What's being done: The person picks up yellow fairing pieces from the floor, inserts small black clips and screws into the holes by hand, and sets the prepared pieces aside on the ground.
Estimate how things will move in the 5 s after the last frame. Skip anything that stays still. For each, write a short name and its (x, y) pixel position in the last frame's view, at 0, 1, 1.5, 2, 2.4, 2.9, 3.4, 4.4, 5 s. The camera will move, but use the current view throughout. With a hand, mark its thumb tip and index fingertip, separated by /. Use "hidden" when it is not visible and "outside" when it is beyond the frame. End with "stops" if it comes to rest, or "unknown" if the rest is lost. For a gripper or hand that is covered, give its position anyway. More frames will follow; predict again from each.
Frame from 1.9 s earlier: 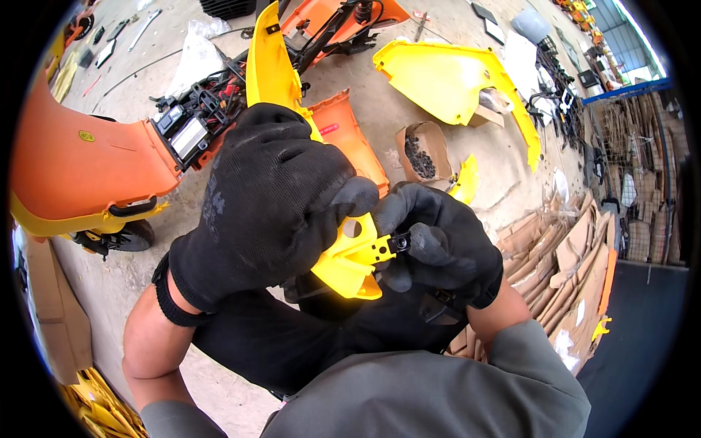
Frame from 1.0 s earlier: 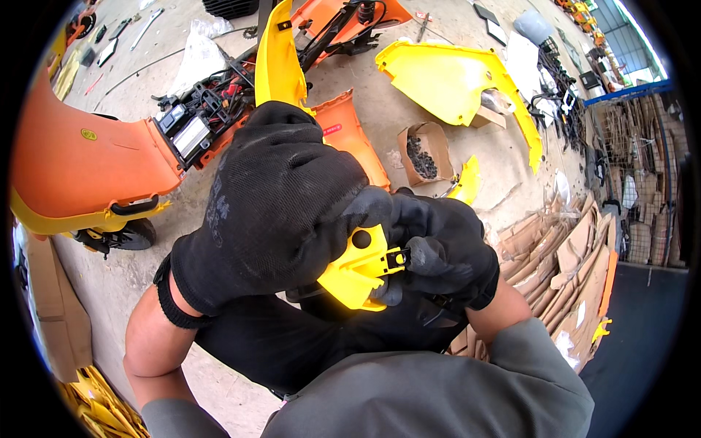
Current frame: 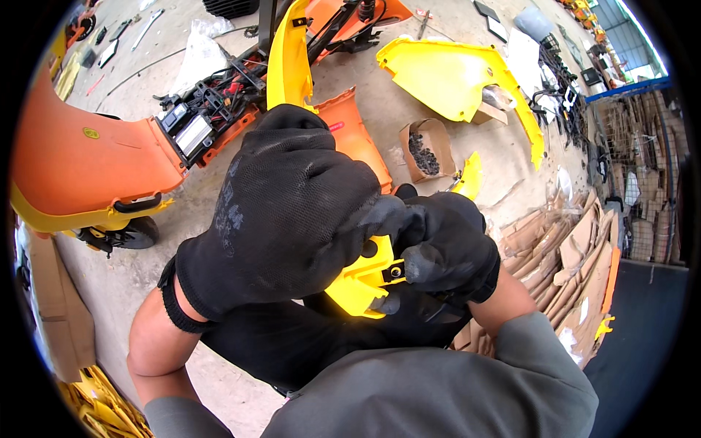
large yellow fairing panel with round hole: (323, 197) (170, 151) (207, 152) (271, 74) (307, 8) (287, 2) outside (241, 62) (258, 62)
small black clip: (394, 272) hidden hidden (54, 110) outside hidden hidden hidden hidden
right hand: (406, 267)/(367, 249) (458, 86)/(436, 97) (462, 101)/(435, 106) (473, 106)/(460, 96) (467, 90)/(458, 76) (423, 86)/(412, 72) (390, 90)/(372, 77) (438, 194)/(440, 194) (436, 200)/(435, 194)

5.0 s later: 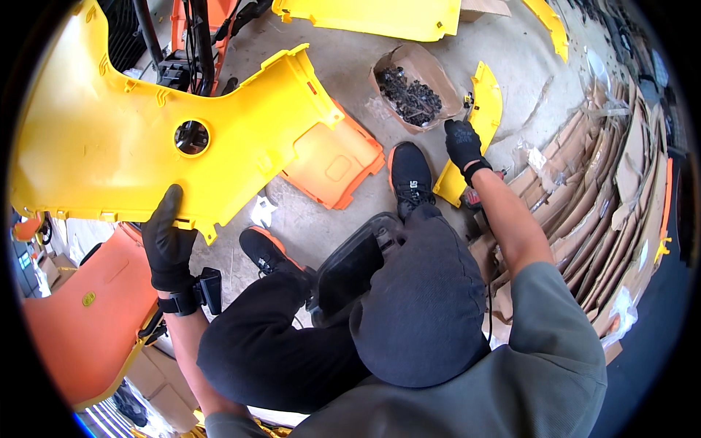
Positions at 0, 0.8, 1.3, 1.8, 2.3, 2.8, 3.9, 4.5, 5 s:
large yellow fairing panel with round hole: (137, 148) (87, 198) (131, 250) (194, 267) (198, 253) (197, 265) (196, 289) (196, 281) (195, 276)
small black clip: hidden (506, 229) (504, 343) (471, 328) (448, 353) (444, 356) (449, 353) hidden hidden
left hand: (189, 208)/(177, 184) (135, 291)/(100, 273) (169, 321)/(131, 314) (193, 323)/(173, 301) (192, 314)/(173, 300) (192, 327)/(174, 313) (215, 356)/(192, 337) (206, 356)/(187, 331) (206, 351)/(196, 331)
right hand: (453, 135)/(449, 127) (520, 249)/(490, 199) (521, 351)/(498, 318) (481, 329)/(468, 312) (477, 342)/(470, 354) (462, 356)/(460, 359) (454, 356)/(458, 359) (452, 355)/(449, 365) (458, 345)/(446, 355)

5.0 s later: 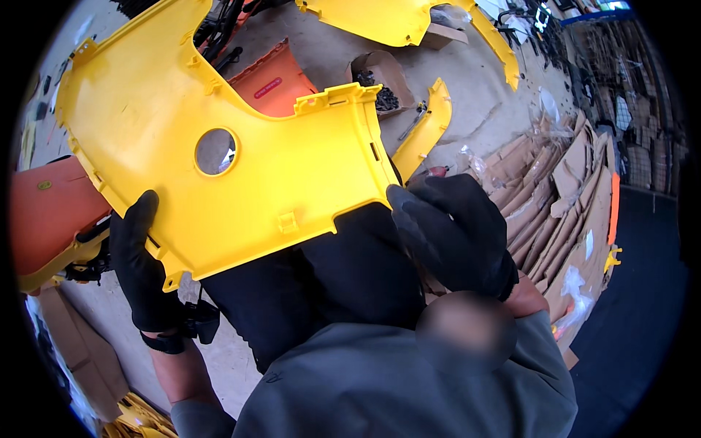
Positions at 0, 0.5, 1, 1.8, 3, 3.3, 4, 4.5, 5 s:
large yellow fairing panel with round hole: (181, 134) (168, 125) (169, 128) (151, 139) (166, 145) (165, 145) (176, 143) (166, 146) (163, 148)
small black clip: hidden (444, 158) (414, 186) (422, 179) (423, 187) (423, 187) (427, 188) (425, 191) (419, 194)
left hand: (149, 223)/(150, 198) (155, 221)/(149, 194) (148, 228)/(146, 201) (176, 252)/(149, 220) (187, 257)/(153, 225) (193, 258)/(151, 226) (189, 258)/(155, 225) (188, 256)/(156, 226) (170, 257)/(154, 225)
right hand: (411, 214)/(402, 193) (447, 172)/(443, 154) (425, 192)/(430, 169) (434, 181)/(430, 173) (438, 194)/(430, 175) (438, 196)/(430, 176) (432, 194)/(428, 166) (433, 196)/(424, 161) (423, 201)/(409, 167)

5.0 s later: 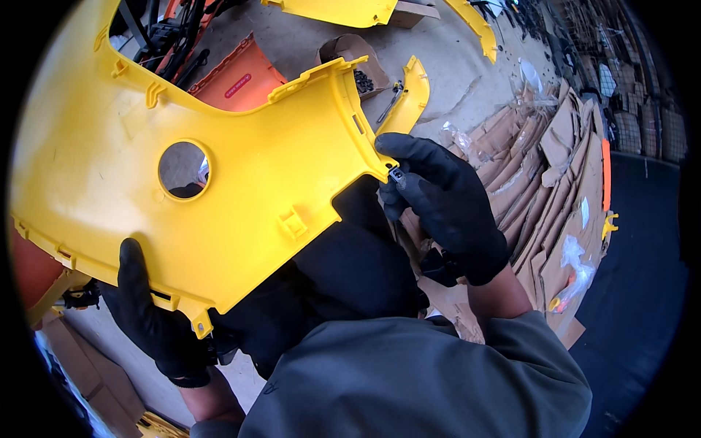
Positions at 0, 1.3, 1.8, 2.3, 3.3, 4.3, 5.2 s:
large yellow fairing panel with round hole: (129, 162) (129, 161) (129, 161) (123, 164) (129, 188) (128, 149) (147, 100)
small black clip: (395, 174) (393, 175) (389, 175) (385, 178) (390, 209) hidden (374, 46)
left hand: (150, 271)/(130, 241) (150, 271)/(124, 241) (144, 274)/(129, 242) (143, 278)/(123, 245) (127, 299)/(112, 273) (140, 274)/(113, 242) (96, 190)/(101, 168)
right hand: (400, 181)/(383, 147) (397, 182)/(382, 155) (393, 181)/(382, 141) (391, 184)/(380, 142) (387, 229)/(381, 155) (390, 168)/(380, 135) (393, 83)/(389, 31)

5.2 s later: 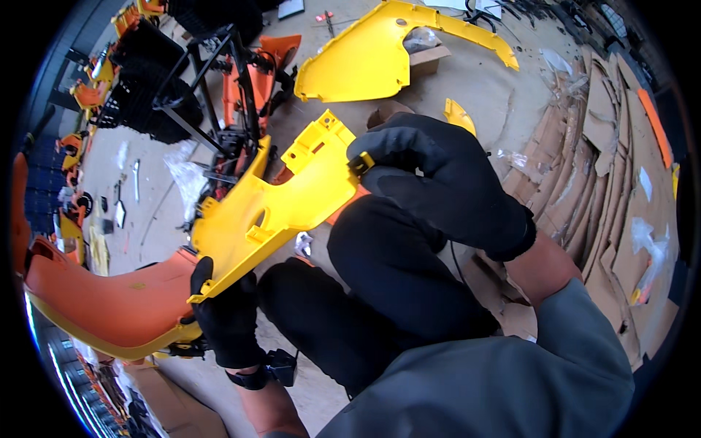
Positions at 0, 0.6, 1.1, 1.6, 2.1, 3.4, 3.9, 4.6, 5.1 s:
large yellow fairing panel with round hole: (246, 219) (239, 234) (245, 247) (246, 246) (256, 237) (193, 200) (199, 205) (206, 211) (207, 212)
small black clip: (359, 164) (315, 175) (336, 213) hidden hidden (322, 224) (328, 220) (338, 229) (340, 232)
left hand: (216, 269)/(217, 256) (234, 267)/(229, 251) (221, 269)/(233, 265) (210, 269)/(231, 262) (239, 285)/(223, 267) (209, 259)/(186, 231) (207, 259)/(190, 237) (208, 259)/(195, 240) (216, 262)/(196, 239)
right hand: (379, 182)/(364, 150) (339, 187)/(314, 134) (363, 213)/(305, 196) (365, 212)/(322, 195) (375, 202)/(339, 182) (448, 141)/(450, 139) (447, 139)/(446, 140) (450, 129)/(448, 127) (455, 131)/(449, 124)

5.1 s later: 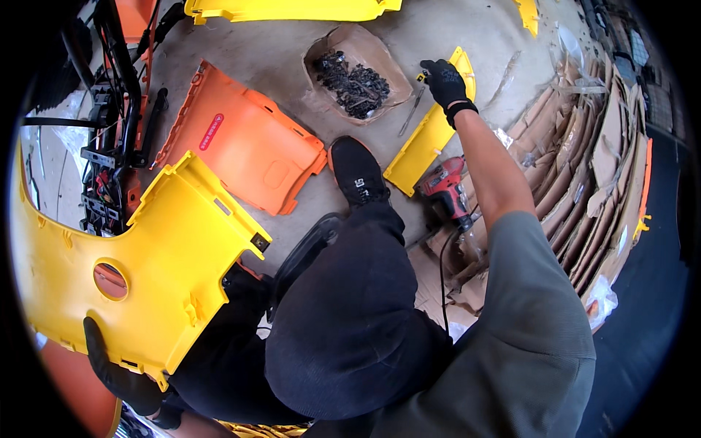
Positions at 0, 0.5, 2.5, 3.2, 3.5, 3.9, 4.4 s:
large yellow fairing panel with round hole: (83, 270) (88, 274) (157, 386) (160, 380) (162, 384) stops
small black clip: (260, 241) (270, 247) (391, 321) (393, 302) stops
small black clip: hidden hidden outside (406, 437) outside outside outside
left hand: (125, 346)/(91, 319) (112, 347)/(90, 319) (180, 418)/(160, 391) (174, 411)/(164, 386) stops
right hand: (431, 75)/(425, 65) (431, 76)/(432, 72) (407, 436)/outside (414, 432)/outside outside/(392, 435) outside/(365, 419) outside/(369, 430)

